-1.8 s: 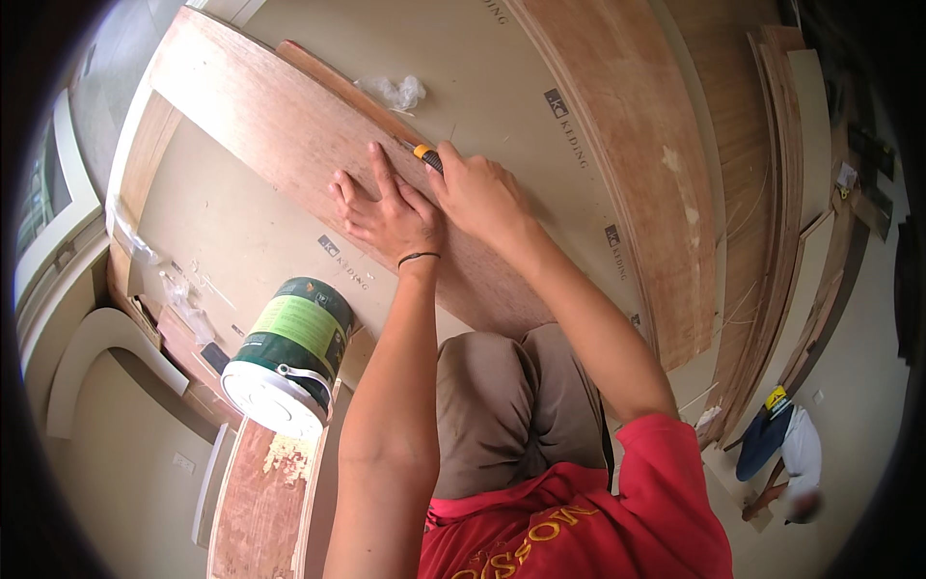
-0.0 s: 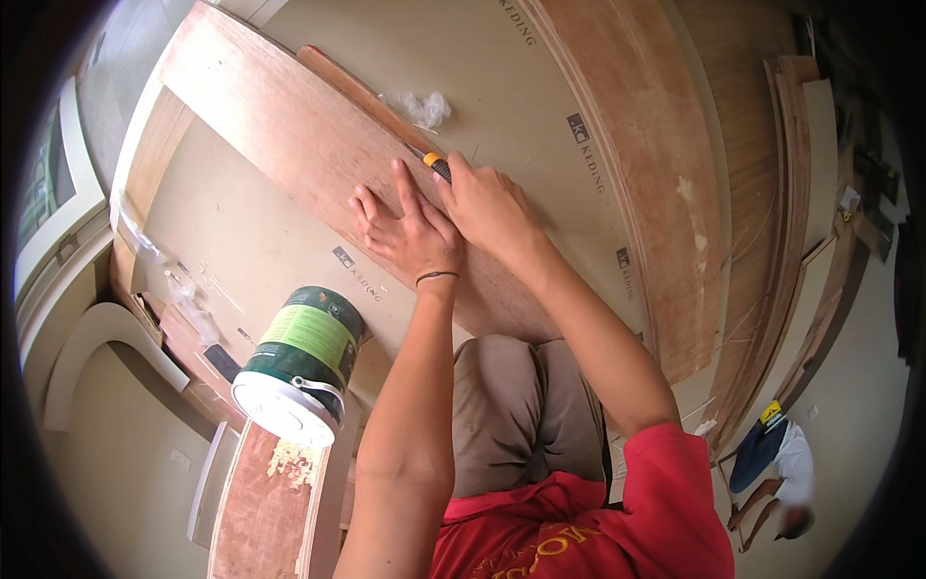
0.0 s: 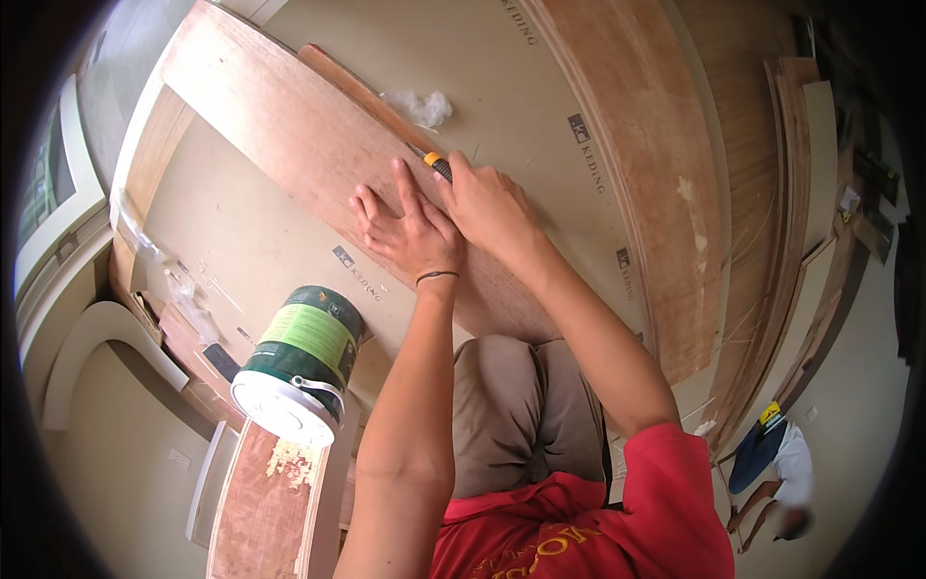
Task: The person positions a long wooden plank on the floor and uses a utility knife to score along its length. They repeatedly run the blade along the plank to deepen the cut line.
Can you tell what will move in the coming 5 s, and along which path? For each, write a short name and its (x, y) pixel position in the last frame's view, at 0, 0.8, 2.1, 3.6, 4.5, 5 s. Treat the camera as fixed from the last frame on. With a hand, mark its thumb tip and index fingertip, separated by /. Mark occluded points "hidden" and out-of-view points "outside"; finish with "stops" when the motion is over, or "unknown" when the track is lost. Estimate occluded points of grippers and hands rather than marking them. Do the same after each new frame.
yellow and black utility knife: (435, 164) (443, 162) (449, 166) (480, 198) (435, 163) (469, 185)
right hand: (443, 181)/(461, 178) (452, 179)/(471, 180) (454, 183)/(472, 179) (484, 211)/(502, 215) (442, 182)/(461, 181) (473, 200)/(493, 207)

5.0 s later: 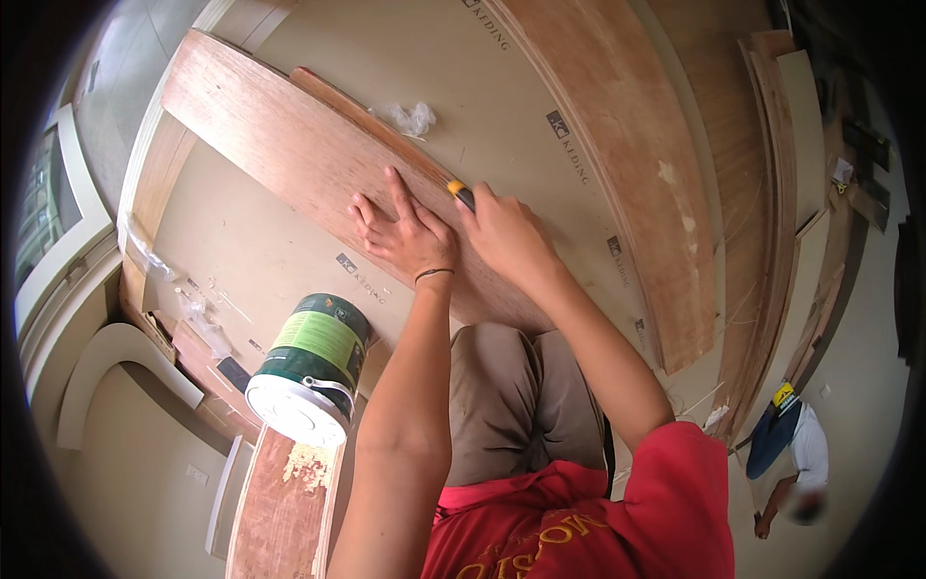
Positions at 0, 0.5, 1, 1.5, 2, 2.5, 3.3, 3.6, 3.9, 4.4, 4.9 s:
yellow and black utility knife: (460, 191) (427, 169) (428, 167) (423, 164) (484, 201) (445, 177) (446, 171) (429, 168) (426, 168) (437, 185) (437, 180)
right hand: (464, 205)/(484, 210) (432, 183)/(450, 182) (433, 182)/(450, 178) (434, 181)/(450, 178) (492, 217)/(508, 216) (451, 191)/(468, 188) (451, 183)/(467, 183) (435, 184)/(454, 184) (431, 186)/(449, 184) (436, 205)/(462, 200) (440, 194)/(459, 193)

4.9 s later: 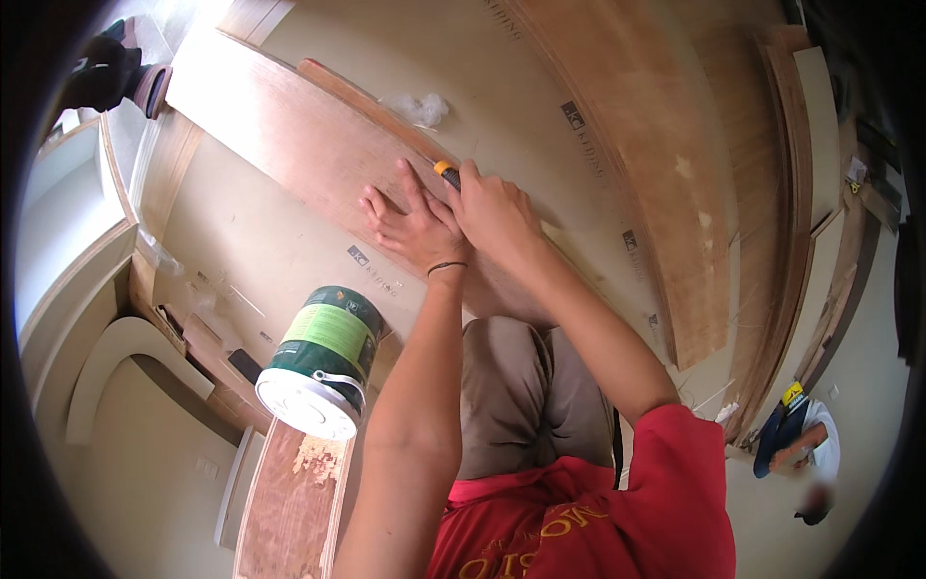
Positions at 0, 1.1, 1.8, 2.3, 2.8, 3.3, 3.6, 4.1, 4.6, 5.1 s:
yellow and black utility knife: (447, 172) (439, 166) (452, 154) (455, 158) (444, 156) (516, 169) (432, 134) (554, 82) (567, 174) (676, 421)
long pale plywood plank: (437, 221) (437, 221) (437, 221) (437, 221) (437, 221) (437, 221) (437, 221) (437, 221) (437, 221) (559, 314)
left hand: (432, 187)/(399, 161) (428, 187)/(397, 159) (425, 198)/(399, 163) (425, 198)/(399, 163) (426, 198)/(400, 164) (421, 194)/(397, 160) (423, 189)/(394, 158) (423, 191)/(397, 157) (405, 179)/(382, 151) (386, 132)/(348, 114)
right hand: (450, 187)/(470, 185) (449, 186)/(466, 183) (461, 165)/(478, 159) (462, 168)/(474, 158) (476, 167)/(477, 161) (497, 190)/(514, 176) (433, 161)/(439, 139) (518, 109)/(539, 96) (548, 196)/(573, 174) (670, 416)/(670, 419)

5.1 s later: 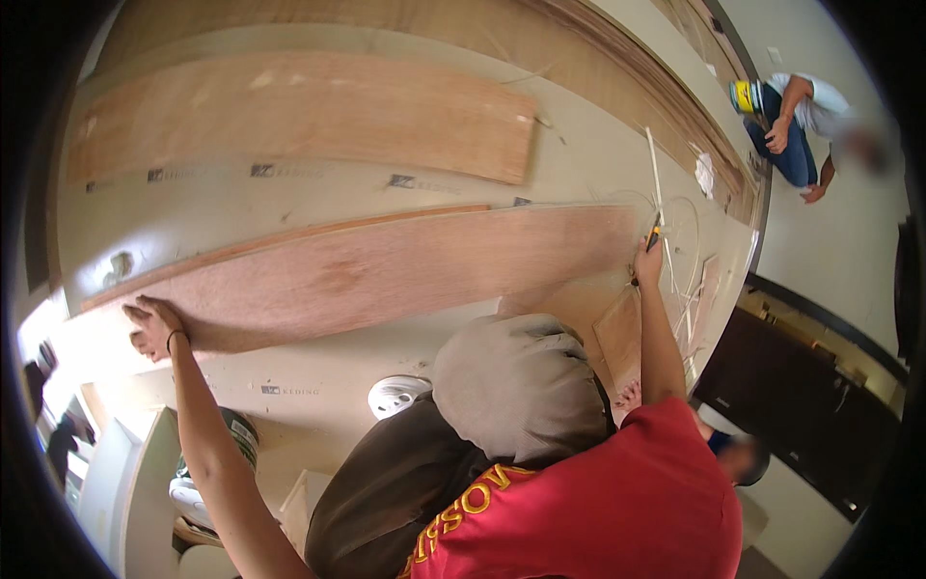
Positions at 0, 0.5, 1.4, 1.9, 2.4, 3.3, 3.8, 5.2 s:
yellow and black utility knife: (654, 234) (632, 229) (598, 222) (574, 236) (548, 241) (149, 272) (129, 299) (131, 297)
long pale plywood plank: (369, 278) (345, 279) (302, 287) (304, 294) (289, 302) (215, 314) stops
left hand: (137, 297)/(123, 307) (175, 278)/(166, 267) (128, 288)/(133, 289) (113, 288)/(115, 289) (99, 301)/(99, 303) (164, 328)/(156, 345) stops
right hand: (640, 237)/(646, 240) (622, 222)/(627, 216) (589, 226)/(593, 213) (562, 240)/(563, 229) (535, 244)/(537, 231) (157, 278)/(164, 263) (136, 300)/(139, 287) (141, 299)/(140, 285)

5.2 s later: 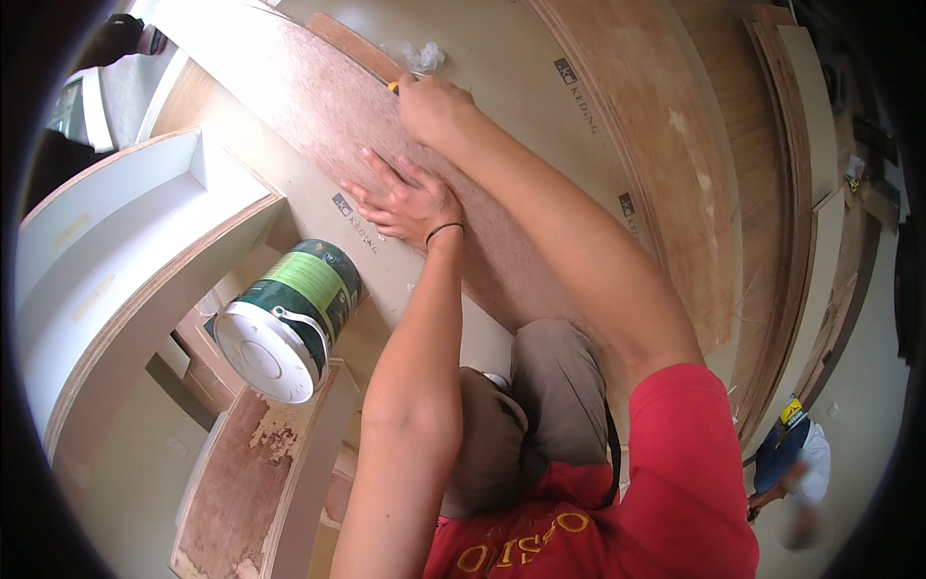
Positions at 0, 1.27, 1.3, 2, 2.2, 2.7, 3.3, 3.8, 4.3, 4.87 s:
yellow and black utility knife: (395, 88) (556, 228) (532, 201) (400, 93) (398, 91) (494, 182) (582, 274) (439, 115) stops
right hand: (408, 108)/(414, 92) (562, 250)/(571, 241) (539, 218)/(547, 209) (413, 103)/(420, 97) (411, 107)/(416, 96) (501, 195)/(508, 180) (588, 285)/(594, 273) (443, 127)/(455, 123) (443, 128)/(452, 123) (438, 134)/(452, 128)

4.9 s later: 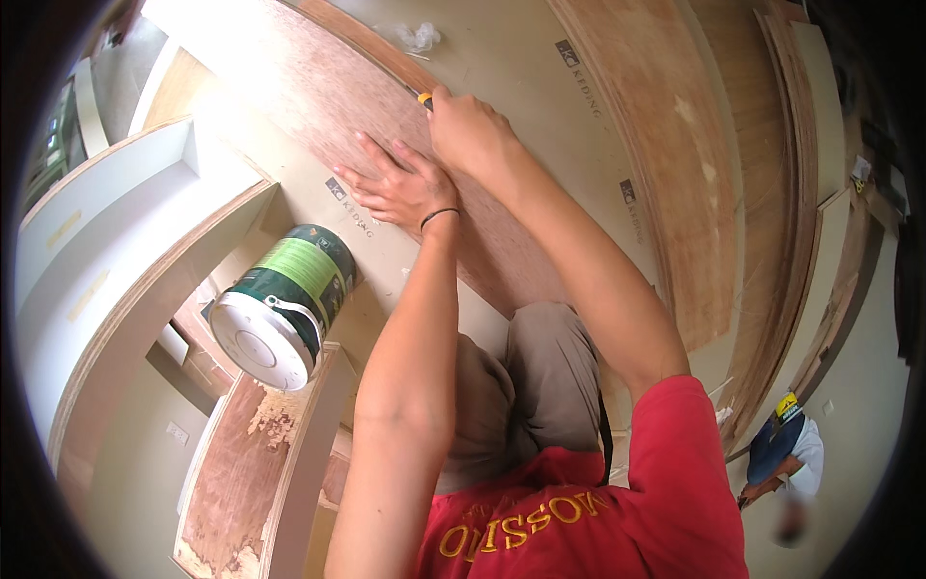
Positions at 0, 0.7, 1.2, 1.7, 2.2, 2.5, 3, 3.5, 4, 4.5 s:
yellow and black utility knife: (427, 100) (494, 166) (479, 148) (473, 151) (497, 169) (528, 208) (561, 217) (477, 150) (486, 157) (542, 217)
right hand: (432, 117)/(447, 111) (502, 181)/(510, 177) (484, 160)/(497, 157) (481, 164)/(494, 161) (503, 179)/(516, 177) (534, 220)/(545, 215) (563, 228)/(571, 221) (485, 165)/(493, 157) (492, 166)/(503, 163) (544, 229)/(556, 224)

